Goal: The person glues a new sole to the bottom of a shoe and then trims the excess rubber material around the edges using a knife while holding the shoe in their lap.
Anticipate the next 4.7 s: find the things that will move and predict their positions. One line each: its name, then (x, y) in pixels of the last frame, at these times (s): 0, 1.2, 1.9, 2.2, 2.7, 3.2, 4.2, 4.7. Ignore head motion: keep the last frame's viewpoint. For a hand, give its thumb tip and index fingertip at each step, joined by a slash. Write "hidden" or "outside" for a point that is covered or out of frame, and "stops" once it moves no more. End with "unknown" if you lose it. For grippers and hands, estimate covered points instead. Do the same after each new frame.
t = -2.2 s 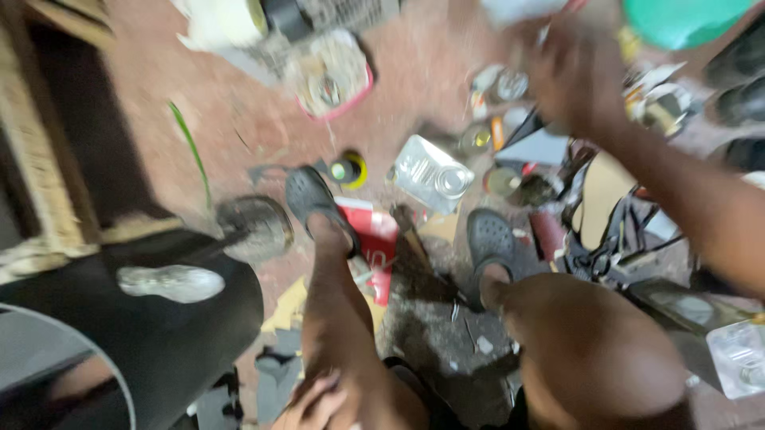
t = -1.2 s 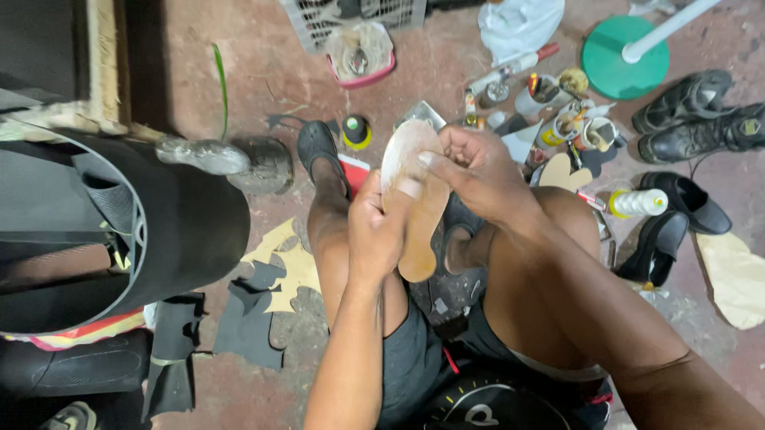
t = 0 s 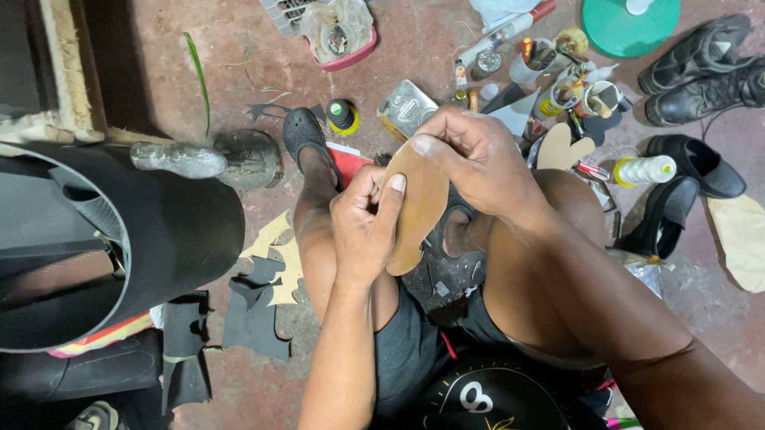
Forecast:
brown textured rubber sole: (415, 203) (407, 188) (425, 121) (451, 95) (455, 122) (462, 113) (474, 106) (462, 106)
left hand: (398, 179)/(399, 189) (388, 177)/(429, 163) (417, 195)/(419, 186) (415, 188)/(414, 186) (428, 190)/(442, 178) (425, 184)/(414, 157) (477, 197)/(444, 135) (436, 129)/(421, 134)
right hand: (418, 143)/(413, 146) (430, 127)/(430, 131) (440, 121)/(431, 94) (463, 107)/(459, 63) (480, 98)/(460, 63) (457, 124)/(479, 54) (490, 91)/(460, 66) (335, 160)/(331, 121)

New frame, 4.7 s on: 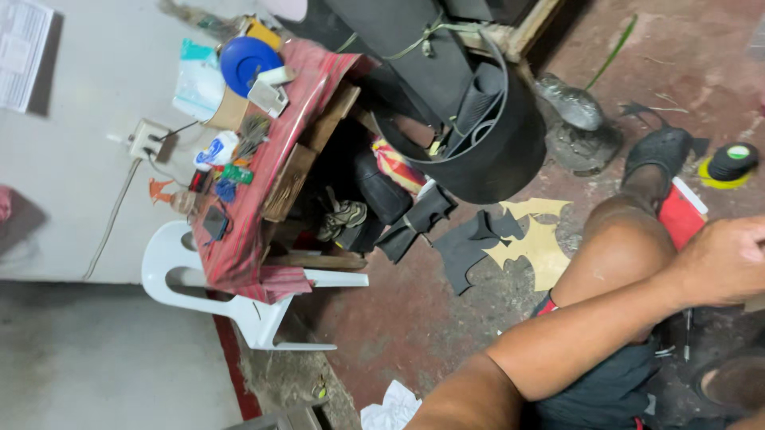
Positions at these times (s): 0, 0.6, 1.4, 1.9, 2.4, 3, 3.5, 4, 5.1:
brown textured rubber sole: outside outside outside outside outside (743, 347) (682, 356) (691, 342) (733, 368)
white sneaker: outside outside outside outside outside (741, 247) outside (730, 270) (729, 276)
left hand: outside (717, 254)/(747, 264) outside/(752, 0) outside (689, 155)/(649, 122) (664, 317)/(639, 262) (669, 179)/(687, 158) (646, 189)/(680, 181) (666, 206)/(725, 233)
right hand: (714, 190)/(722, 161) outside outside outside outside outside (717, 345)/(725, 327) (727, 329)/(752, 312) outside

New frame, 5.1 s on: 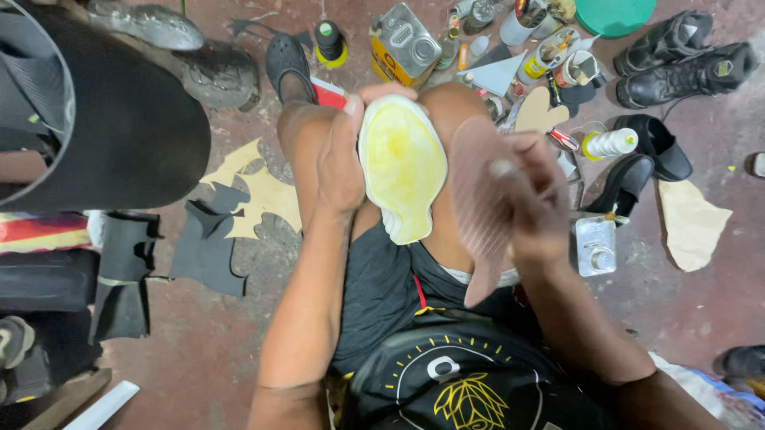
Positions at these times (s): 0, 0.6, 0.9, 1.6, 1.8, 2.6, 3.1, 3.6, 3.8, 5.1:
brown textured rubber sole: (480, 205) (421, 223) (420, 220) (418, 214) (418, 213) (423, 197) (422, 188) (419, 178) (420, 172) (389, 197)
white sneaker: (402, 167) (398, 149) (398, 149) (396, 154) (392, 155) (385, 177) (394, 175) (396, 172) (393, 166) (394, 154)
left hand: (348, 97)/(407, 95) (364, 124)/(412, 108) (365, 129)/(413, 115) (362, 133)/(408, 113) (357, 131)/(406, 112) (371, 148)/(401, 100) (380, 156)/(384, 90) (363, 176)/(362, 154) (359, 169)/(362, 147) (351, 152)/(342, 132)
right hand: (498, 170)/(499, 154) (436, 192)/(442, 163) (436, 188)/(442, 160) (432, 180)/(440, 150) (430, 178)/(443, 141) (433, 157)/(445, 125) (420, 156)/(435, 117) (402, 167)/(432, 109) (398, 162)/(432, 109) (410, 184)/(412, 169)

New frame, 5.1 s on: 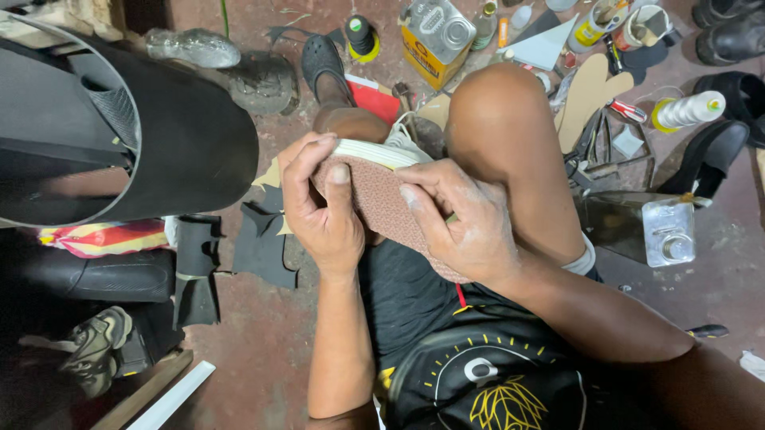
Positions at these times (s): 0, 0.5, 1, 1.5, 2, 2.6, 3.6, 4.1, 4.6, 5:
brown textured rubber sole: (385, 205) (380, 198) (387, 200) (400, 222) (397, 194) (384, 229) (386, 220) (387, 192) (398, 194) (392, 202)
white sneaker: (385, 161) (374, 157) (383, 158) (399, 167) (384, 153) (371, 166) (363, 163) (369, 172) (368, 169) (373, 159)
left hand: (340, 165)/(330, 144) (323, 167)/(323, 150) (371, 175)/(348, 142) (315, 186)/(300, 179) (327, 208)/(305, 196) (351, 228)/(328, 221) (346, 231)/(331, 221) (332, 224)/(324, 216) (356, 232)/(325, 215) (354, 223)/(331, 208)
right hand: (407, 188)/(407, 173) (401, 181)/(408, 166) (405, 184)/(406, 154) (431, 251)/(402, 226) (397, 200)/(397, 186) (384, 220)/(374, 208) (365, 209)/(364, 198) (371, 202)/(384, 202) (399, 195)/(394, 182) (394, 197)/(396, 186)

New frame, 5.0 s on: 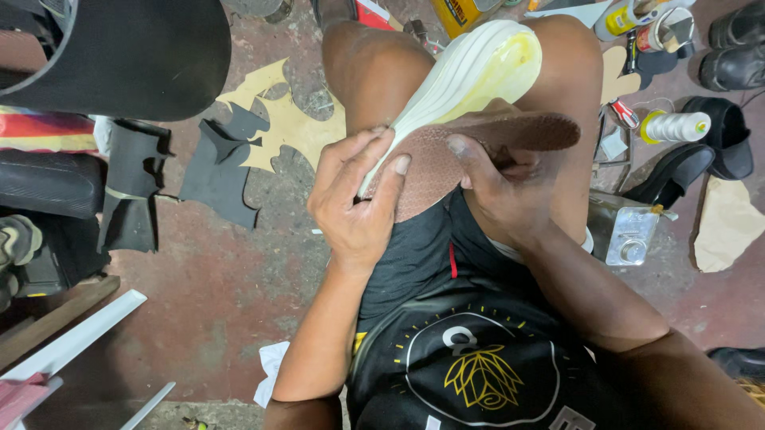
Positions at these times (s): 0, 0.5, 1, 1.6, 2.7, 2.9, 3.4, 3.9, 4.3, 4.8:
brown textured rubber sole: (454, 149) (491, 150) (493, 115) (494, 130) (517, 129) (515, 121) (517, 121) (532, 132) (528, 143) (523, 139)
white sneaker: (454, 90) (490, 92) (475, 103) (502, 95) (502, 74) (492, 71) (496, 67) (523, 75) (524, 94) (521, 85)
left hand: (403, 160)/(385, 134) (427, 161)/(428, 114) (430, 130)/(439, 100) (476, 117)/(474, 108) (452, 117)/(459, 71) (464, 114)/(459, 72) (479, 114)/(469, 75) (504, 114)/(498, 72) (525, 41)/(540, 21) (510, 58)/(525, 48)
right hand: (454, 144)/(460, 133) (488, 150)/(491, 136) (500, 106)/(502, 104) (518, 168)/(522, 148) (539, 93)/(555, 69) (537, 86)/(561, 73) (534, 86)/(559, 67) (573, 84)/(556, 93) (548, 103)/(534, 122) (533, 118)/(528, 128)

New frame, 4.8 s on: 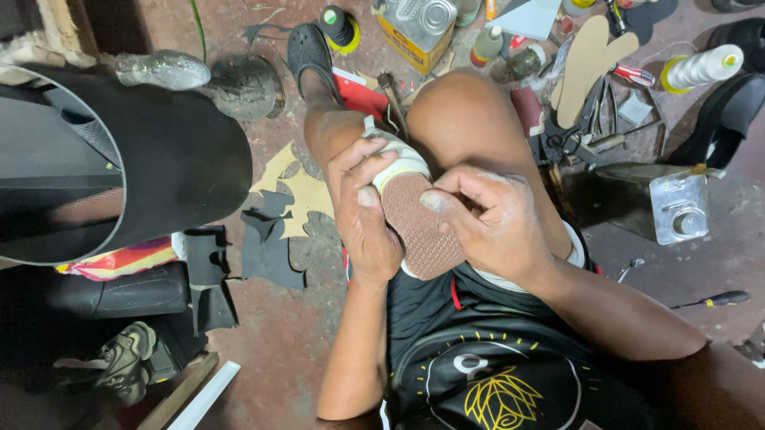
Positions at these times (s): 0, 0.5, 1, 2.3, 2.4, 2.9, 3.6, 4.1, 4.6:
brown textured rubber sole: (421, 225) (421, 228) (418, 235) (393, 255) (400, 243) (498, 244) (425, 19) (381, 60) (325, 107)
white sneaker: (400, 185) (399, 186) (395, 194) (392, 217) (401, 205) (456, 220) (379, 56) (359, 85) (357, 102)
left hand: (364, 190)/(391, 158) (389, 196)/(392, 165) (386, 192)/(386, 171) (293, 189)/(308, 149) (295, 193)/(314, 150) (409, 306)/(398, 183) (466, 217)/(331, 129) (389, 174)/(351, 108) (344, 181)/(375, 128)
right hand: (427, 200)/(431, 204) (426, 197)/(433, 206) (415, 199)/(431, 201) (437, 304)/(424, 189) (443, 285)/(430, 182) (546, 237)/(459, 166) (471, 141)/(419, 106) (437, 165)/(429, 95) (388, 225)/(416, 122)

